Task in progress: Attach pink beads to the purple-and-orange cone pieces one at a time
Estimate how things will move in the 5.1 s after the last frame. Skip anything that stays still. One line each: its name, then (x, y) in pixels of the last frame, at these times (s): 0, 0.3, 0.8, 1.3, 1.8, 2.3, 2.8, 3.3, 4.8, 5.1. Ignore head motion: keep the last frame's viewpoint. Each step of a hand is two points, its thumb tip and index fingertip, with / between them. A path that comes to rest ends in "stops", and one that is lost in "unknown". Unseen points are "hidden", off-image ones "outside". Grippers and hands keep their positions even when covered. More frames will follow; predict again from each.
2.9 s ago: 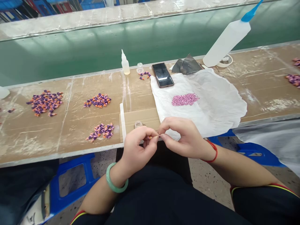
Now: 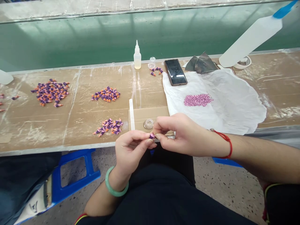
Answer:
purple-and-orange cone piece: hidden hidden hidden hidden (107, 106) (109, 109) (112, 106) (137, 114) (164, 138) (164, 139)
left hand: (153, 140)/(150, 138) (153, 137)/(150, 133) (109, 111)/(110, 111) (108, 104)/(107, 100) (105, 110)/(107, 108) (107, 111)/(108, 111) (115, 107)/(114, 108) (139, 117)/(136, 113) (162, 134)/(162, 137) (163, 135)/(161, 139)
right hand: (157, 137)/(162, 142) (165, 123)/(161, 125) (182, 112)/(180, 115) (185, 112)/(185, 115) (188, 112)/(187, 115) (192, 112)/(190, 115) (208, 105)/(204, 106) (192, 108)/(188, 110) (192, 111)/(191, 114) (189, 109)/(189, 114)

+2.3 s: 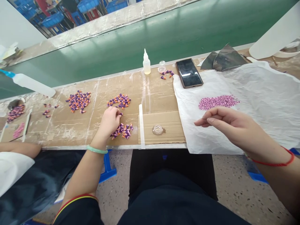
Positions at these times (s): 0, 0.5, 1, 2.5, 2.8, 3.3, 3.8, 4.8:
purple-and-orange cone piece: (121, 114) (122, 113) (142, 122) (171, 146) (171, 147) (188, 140) (197, 144) (181, 148)
left hand: (120, 115)/(120, 116) (125, 114)/(124, 114) (144, 125)/(141, 120) (169, 142)/(169, 145) (169, 143)/(168, 146) (187, 138)/(188, 143) (204, 139)/(195, 147) (189, 149)/(195, 151)
right hand: (205, 118)/(204, 121) (229, 109)/(224, 111) (209, 113)/(203, 114) (209, 116)/(208, 120) (205, 114)/(205, 119) (203, 125)/(203, 131) (201, 136)/(201, 145) (193, 148)/(199, 153)

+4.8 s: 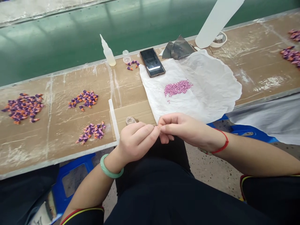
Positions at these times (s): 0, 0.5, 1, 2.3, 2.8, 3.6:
purple-and-orange cone piece: (148, 135) (140, 138) (123, 137) (116, 143) (118, 144) (117, 145)
left hand: (156, 134)/(161, 135) (139, 133)/(138, 136) (125, 140)/(123, 139) (120, 147)/(112, 144) (121, 148)/(117, 144) (118, 150)/(115, 147)
right hand: (157, 132)/(163, 136) (153, 124)/(157, 131) (135, 120)/(140, 120) (122, 143)/(129, 144) (125, 143)/(130, 146) (125, 143)/(130, 152)

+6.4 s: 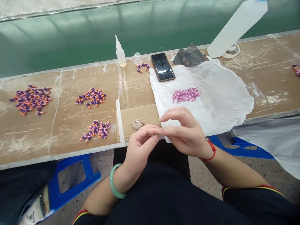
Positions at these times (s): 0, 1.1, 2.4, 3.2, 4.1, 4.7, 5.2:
purple-and-orange cone piece: hidden hidden hidden (91, 112) (113, 137) (116, 139) (121, 142)
left hand: (161, 135)/(164, 135) (155, 131)/(156, 140) (85, 109)/(88, 110) (92, 111)/(89, 111) (115, 140)/(113, 137) (117, 141)/(115, 140) (122, 146)/(122, 143)
right hand: (167, 128)/(160, 135) (161, 132)/(165, 138) (161, 123)/(165, 131) (159, 126)/(165, 132) (140, 123)/(145, 122) (139, 123)/(145, 123) (125, 142)/(134, 141)

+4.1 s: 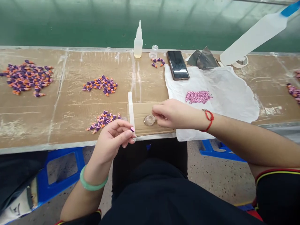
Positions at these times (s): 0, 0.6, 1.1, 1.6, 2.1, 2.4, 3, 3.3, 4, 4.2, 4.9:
purple-and-orange cone piece: (133, 129) (136, 132) (151, 135) (157, 136) (160, 136) (159, 136) (159, 134) (121, 121) hidden hidden hidden
purple-and-orange cone piece: hidden hidden hidden hidden hidden hidden hidden hidden hidden (103, 99) (136, 115)
small pink bead: hidden hidden (157, 131) (161, 135) (162, 136) (161, 135) (162, 132) hidden hidden hidden hidden
left hand: (137, 133)/(131, 129) (140, 133)/(133, 133) (156, 139)/(148, 136) (162, 142)/(152, 137) (166, 142)/(156, 138) (162, 141)/(155, 137) (162, 138)/(158, 134) (120, 123)/(121, 124) (102, 97)/(106, 99) (100, 98)/(106, 98) (140, 115)/(134, 117)
right hand: (156, 118)/(164, 118) (155, 118)/(162, 118) (154, 135)/(162, 135) (161, 136)/(165, 140) (164, 137)/(166, 143) (166, 136)/(169, 145) (176, 122)/(172, 126) (189, 113)/(183, 118) (200, 109)/(193, 114) (201, 110)/(193, 114) (199, 109)/(198, 111)

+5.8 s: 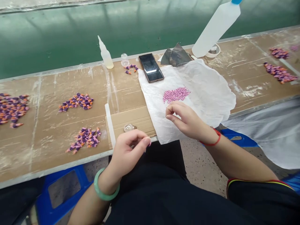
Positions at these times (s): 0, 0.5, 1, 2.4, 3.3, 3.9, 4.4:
purple-and-orange cone piece: (149, 144) hidden hidden (140, 151) (120, 151) (111, 153) (116, 156)
small pink bead: hidden hidden (158, 143) (149, 144) (131, 147) (118, 149) (124, 152)
left hand: (149, 138)/(148, 148) (159, 139)/(158, 146) (154, 144)/(155, 153) (139, 145)/(139, 150) (125, 151)/(123, 152) (109, 159)/(112, 153) (116, 162)/(115, 156)
right hand: (167, 115)/(170, 119) (163, 135)/(167, 143) (162, 142)/(165, 149) (154, 143)/(156, 151) (133, 125)/(134, 127) (119, 152)/(125, 153) (127, 153)/(130, 157)

